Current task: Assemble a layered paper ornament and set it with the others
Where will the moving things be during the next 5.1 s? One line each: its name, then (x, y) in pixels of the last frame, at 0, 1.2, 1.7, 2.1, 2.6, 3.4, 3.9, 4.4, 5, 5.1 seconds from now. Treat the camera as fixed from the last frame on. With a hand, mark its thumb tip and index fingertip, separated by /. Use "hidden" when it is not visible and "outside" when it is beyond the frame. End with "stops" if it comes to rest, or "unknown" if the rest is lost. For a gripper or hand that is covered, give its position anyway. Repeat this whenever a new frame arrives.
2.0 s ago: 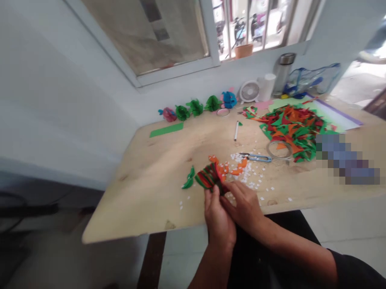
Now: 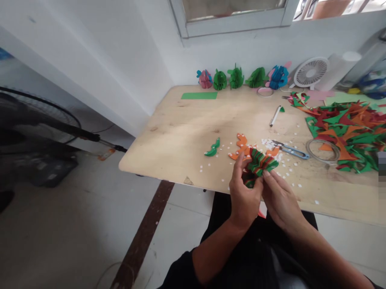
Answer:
green, red and orange layered paper ornament: (260, 165) (265, 165) (269, 170) (264, 169) (261, 173) (263, 173) (264, 172) (267, 170) (262, 171) (260, 171)
left hand: (261, 176)/(243, 153) (262, 178)/(254, 154) (265, 181)/(259, 158) (261, 177)/(258, 162) (264, 177)/(258, 165) (264, 183)/(263, 159) (263, 183)/(262, 159) (265, 184)/(266, 160) (262, 178)/(253, 157) (261, 177)/(253, 157)
right hand: (262, 171)/(256, 171) (262, 168)/(256, 167) (261, 165)/(260, 164) (261, 168)/(259, 167) (266, 171)/(260, 161) (266, 170)/(263, 157) (270, 168)/(263, 155) (270, 168)/(263, 158) (272, 174)/(262, 160) (267, 174)/(259, 162)

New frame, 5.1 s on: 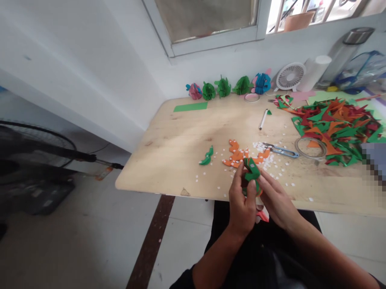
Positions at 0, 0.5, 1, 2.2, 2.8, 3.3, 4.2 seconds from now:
green, red and orange layered paper ornament: (252, 174) (247, 172) (249, 170) (256, 177) (259, 181) (257, 183) (257, 180)
left hand: (253, 181)/(244, 162) (249, 180)/(240, 161) (251, 181)/(243, 160) (251, 168)/(253, 171) (256, 169)/(255, 168) (255, 170)/(252, 173) (253, 167)/(254, 168)
right hand: (258, 177)/(250, 165) (252, 176)/(246, 167) (250, 173)/(245, 166) (254, 176)/(249, 170) (257, 177)/(252, 180) (257, 179)/(251, 180) (256, 176)/(252, 180)

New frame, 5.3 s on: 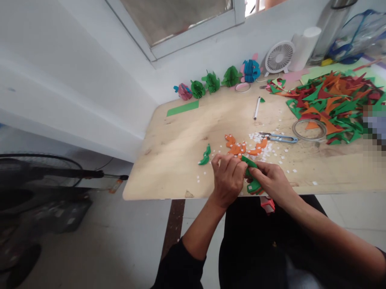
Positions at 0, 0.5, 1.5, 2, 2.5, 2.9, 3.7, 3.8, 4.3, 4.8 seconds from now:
left hand: (244, 164)/(246, 167) (244, 161)/(245, 161) (246, 158)/(246, 162) (240, 156)/(240, 160) (247, 159)/(248, 158) (246, 159)/(247, 161) (240, 155)/(242, 159) (236, 154)/(239, 157) (244, 160)/(234, 146) (250, 170)/(250, 154)
right hand: (249, 169)/(246, 176) (248, 166)/(245, 173) (247, 168)/(246, 175) (246, 167)/(241, 170) (248, 166)/(244, 170) (247, 165)/(243, 170) (245, 166)/(245, 173) (244, 166)/(244, 172) (245, 167)/(241, 168) (250, 172)/(247, 174)

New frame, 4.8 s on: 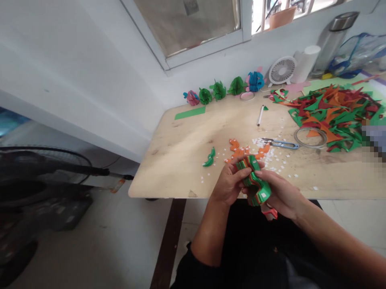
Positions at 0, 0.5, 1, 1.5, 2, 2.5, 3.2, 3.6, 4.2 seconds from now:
green, red and orange layered paper ornament: (254, 180) (251, 178) (246, 181) (252, 185) (252, 188) (252, 189) (252, 188) (249, 186) (243, 179)
left hand: (253, 170)/(253, 156) (251, 166)/(256, 161) (247, 170)/(249, 163) (256, 171)/(256, 173) (253, 171)/(255, 174) (251, 169)/(254, 173) (249, 169)/(255, 171) (244, 168)/(249, 163) (239, 162)/(245, 157)
right hand: (253, 173)/(250, 175) (250, 171)/(247, 168) (261, 168)/(258, 167) (254, 167)/(251, 169) (257, 167)/(253, 172) (255, 170)/(249, 172) (252, 169)/(250, 172) (263, 165)/(261, 173) (249, 182)/(242, 176)

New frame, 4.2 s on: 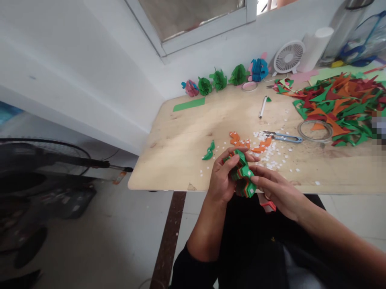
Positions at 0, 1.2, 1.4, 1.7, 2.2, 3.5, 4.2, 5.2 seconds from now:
green, red and orange layered paper ornament: (242, 173) (244, 167) (243, 167) (241, 167) (240, 168) (237, 169) (237, 173) (234, 162)
left hand: (240, 156)/(246, 152) (249, 169)/(249, 149) (251, 169)/(249, 151) (248, 170)/(244, 151) (251, 172)/(248, 152) (247, 168)/(248, 152) (245, 172)/(246, 151) (237, 162)/(237, 143)
right hand: (250, 177)/(242, 171) (248, 173)/(240, 163) (249, 172)/(242, 164) (262, 167)/(261, 171) (251, 167)/(250, 171) (252, 169)/(250, 175) (252, 170)/(249, 177) (253, 168)/(248, 171)

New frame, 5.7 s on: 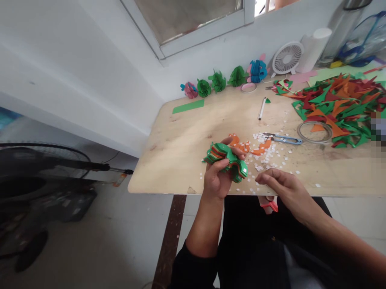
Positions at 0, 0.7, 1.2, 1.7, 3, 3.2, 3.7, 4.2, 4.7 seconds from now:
green, red and orange layered paper ornament: (227, 161) (240, 161) (243, 157) (236, 158) (231, 159) (231, 160) (230, 159) (241, 158) (252, 159)
left hand: (229, 159)/(231, 141) (246, 158)/(249, 140) (257, 166)/(261, 158) (251, 164)/(243, 145) (252, 164)/(245, 156) (251, 164)/(247, 158) (248, 163)/(242, 156) (259, 163)/(253, 154) (268, 170)/(262, 155)
right hand: (261, 175)/(258, 179) (252, 169)/(249, 167) (256, 169)/(255, 162) (265, 166)/(262, 166) (251, 174)/(249, 179) (252, 175)/(251, 180) (258, 181)/(264, 188) (277, 161)/(276, 160) (267, 164)/(255, 150)

